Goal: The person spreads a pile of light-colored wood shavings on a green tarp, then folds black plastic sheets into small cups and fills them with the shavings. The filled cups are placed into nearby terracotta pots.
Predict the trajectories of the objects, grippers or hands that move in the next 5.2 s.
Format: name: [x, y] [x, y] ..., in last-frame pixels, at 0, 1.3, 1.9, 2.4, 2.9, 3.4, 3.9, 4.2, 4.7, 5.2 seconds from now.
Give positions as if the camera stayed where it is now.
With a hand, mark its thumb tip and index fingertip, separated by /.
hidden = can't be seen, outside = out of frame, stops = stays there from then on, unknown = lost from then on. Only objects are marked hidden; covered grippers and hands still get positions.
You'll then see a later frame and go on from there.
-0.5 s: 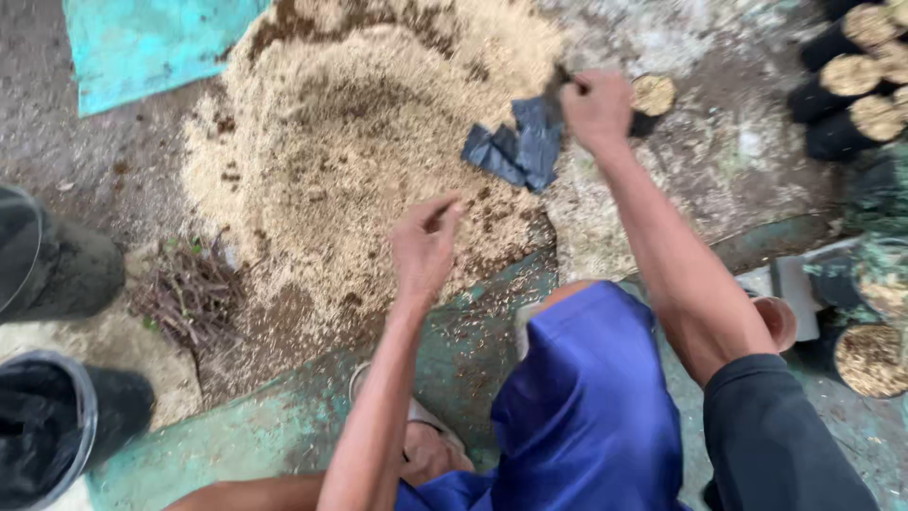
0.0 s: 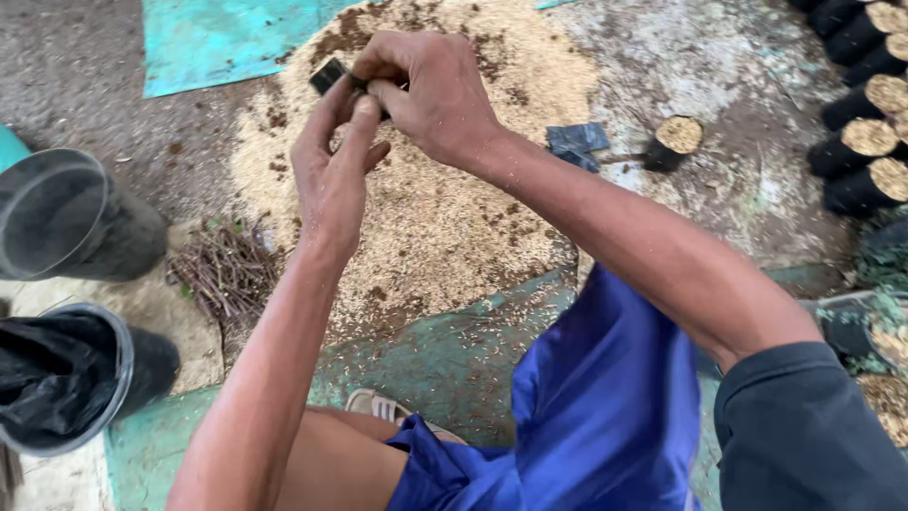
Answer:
small black plastic planting bag: [340, 81] [374, 157] [358, 162] [342, 121] [367, 129] [379, 109] [362, 96] [371, 81] [369, 92] [373, 74]
left hand: [362, 110]/[358, 85] [358, 156]/[354, 141] [338, 179]/[330, 158] [343, 137]/[333, 131] [356, 141]/[340, 125] [366, 144]/[348, 119] [339, 123]/[308, 89] [344, 128]/[305, 90] [343, 122]/[305, 82] [350, 126]/[293, 88]
right hand: [374, 80]/[362, 77] [382, 147]/[374, 136] [384, 136]/[384, 133] [362, 136]/[355, 122] [378, 155]/[379, 163] [354, 119]/[353, 120] [337, 81]/[334, 88] [347, 88]/[343, 88] [347, 117]/[354, 79] [349, 64]/[349, 62]

